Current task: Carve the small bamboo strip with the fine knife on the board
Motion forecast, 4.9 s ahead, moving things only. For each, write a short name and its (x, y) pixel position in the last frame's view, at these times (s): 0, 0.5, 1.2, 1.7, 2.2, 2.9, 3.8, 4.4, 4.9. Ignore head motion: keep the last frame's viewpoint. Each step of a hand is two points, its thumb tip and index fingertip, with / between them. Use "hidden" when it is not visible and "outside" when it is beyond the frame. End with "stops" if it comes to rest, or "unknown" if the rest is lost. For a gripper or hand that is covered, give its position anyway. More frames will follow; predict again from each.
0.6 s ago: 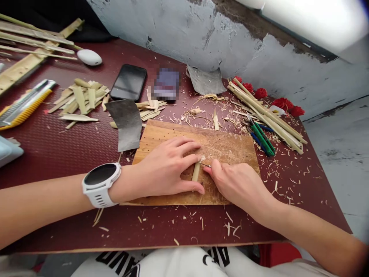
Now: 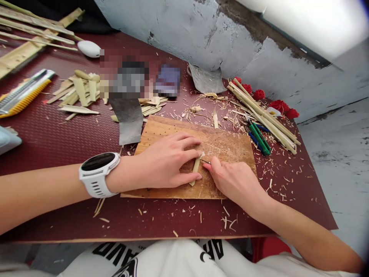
small bamboo strip: (196, 167) (195, 166) (195, 158) (196, 157) (195, 157) (196, 158) (196, 157) stops
left hand: (201, 175)/(202, 156) (199, 175)/(194, 159) (193, 165)/(205, 151) (194, 167)/(205, 153) (194, 168)/(206, 154) (194, 167)/(206, 152) (195, 167)/(207, 151) (196, 168)/(203, 150) (196, 167)/(209, 148)
right hand: (206, 168)/(217, 174) (208, 166)/(220, 173) (214, 165)/(219, 170) (207, 165)/(217, 172) (206, 167)/(217, 175) (206, 169)/(217, 175) (206, 170)/(216, 179) (213, 165)/(213, 160) (212, 170)/(207, 161)

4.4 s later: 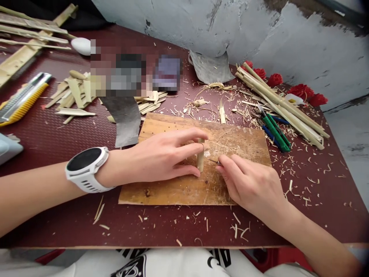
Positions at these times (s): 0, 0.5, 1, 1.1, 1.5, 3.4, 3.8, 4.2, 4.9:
small bamboo strip: (201, 158) (202, 157) (202, 158) (202, 159) (201, 158) (188, 160) stops
left hand: (200, 171)/(208, 149) (200, 170)/(215, 148) (200, 172)/(214, 149) (200, 172)/(214, 149) (200, 172)/(216, 150) (174, 176)/(173, 178) (171, 176)/(174, 177) (171, 176)/(176, 177) (162, 179)/(182, 179)
right hand: (221, 167)/(220, 161) (219, 173)/(213, 162) (218, 175)/(212, 163) (219, 175)/(211, 163) (217, 174)/(210, 162) (221, 170)/(207, 160) (219, 173)/(210, 164) (222, 172)/(210, 163) (222, 172)/(211, 162)

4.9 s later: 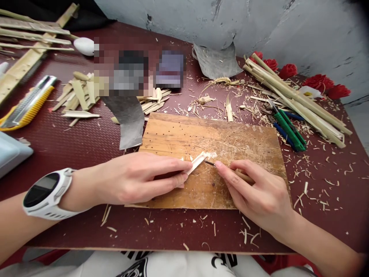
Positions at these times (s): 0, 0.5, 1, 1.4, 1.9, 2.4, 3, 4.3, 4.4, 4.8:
small bamboo strip: (195, 163) (195, 163) (197, 163) (195, 162) (194, 164) (194, 160) (194, 158) stops
fine carving knife with wooden handle: (226, 170) (226, 170) (226, 170) (225, 169) (225, 170) (225, 165) (221, 166) (216, 168) (217, 170) (215, 174)
left hand: (168, 183)/(188, 183) (171, 182)/(191, 183) (168, 182)/(192, 184) (169, 181)/(188, 183) (168, 179)/(187, 183) (187, 182)/(185, 181) (185, 166)/(191, 164) (184, 169)/(187, 171) (183, 169)/(186, 172) (183, 167)/(185, 168)
right hand: (231, 174)/(218, 165) (231, 175)/(219, 166) (232, 176)/(218, 165) (230, 177)/(216, 164) (229, 175)/(216, 164) (231, 177)/(217, 159) (228, 178)/(218, 162) (224, 178)/(210, 161) (223, 179)/(212, 161) (215, 185)/(209, 173)

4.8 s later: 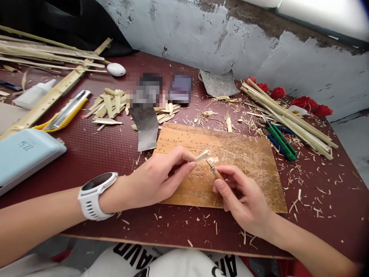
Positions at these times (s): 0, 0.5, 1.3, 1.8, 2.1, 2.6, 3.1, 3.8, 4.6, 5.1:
left hand: (192, 166)/(193, 167) (189, 172)/(194, 175) (194, 176)/(202, 167) (194, 175)/(209, 163) (192, 173)/(202, 168) (192, 167)/(187, 176) (192, 174)/(206, 168) (193, 173)/(208, 167) (193, 164)/(194, 165) (193, 164)/(193, 165)

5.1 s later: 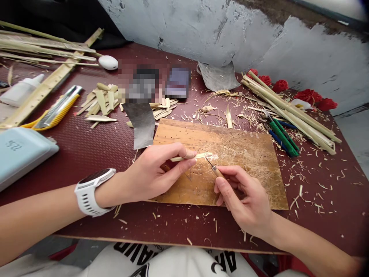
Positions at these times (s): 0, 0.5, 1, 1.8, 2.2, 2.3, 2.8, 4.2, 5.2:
left hand: (191, 162)/(191, 163) (191, 167)/(186, 171) (195, 163)/(200, 156) (194, 169)/(192, 170) (194, 167)/(192, 168) (191, 167)/(194, 168) (190, 169)/(196, 168) (196, 161)/(192, 161) (195, 168)/(190, 170)

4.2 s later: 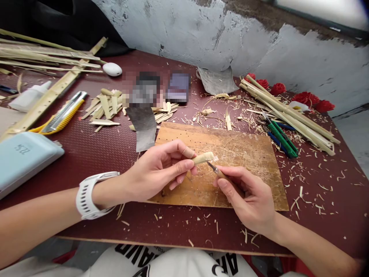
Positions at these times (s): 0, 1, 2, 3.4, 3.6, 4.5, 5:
small bamboo strip: (201, 158) (202, 163) (199, 163) (201, 163) (207, 174) (225, 170) (225, 166)
fine carving knife with wooden handle: (220, 175) (220, 176) (220, 173) (227, 161) (226, 163) (231, 162) (240, 155)
left hand: (196, 163)/(193, 163) (196, 169)/(191, 171) (198, 163)/(195, 174) (198, 161)/(193, 172) (203, 174)/(202, 182) (221, 171)/(224, 175) (216, 167)/(223, 169)
right hand: (220, 185)/(216, 173) (218, 185)/(215, 176) (218, 180)/(215, 172) (221, 176)/(213, 161) (218, 180)/(211, 166) (228, 174)/(224, 171) (230, 172)/(227, 168)

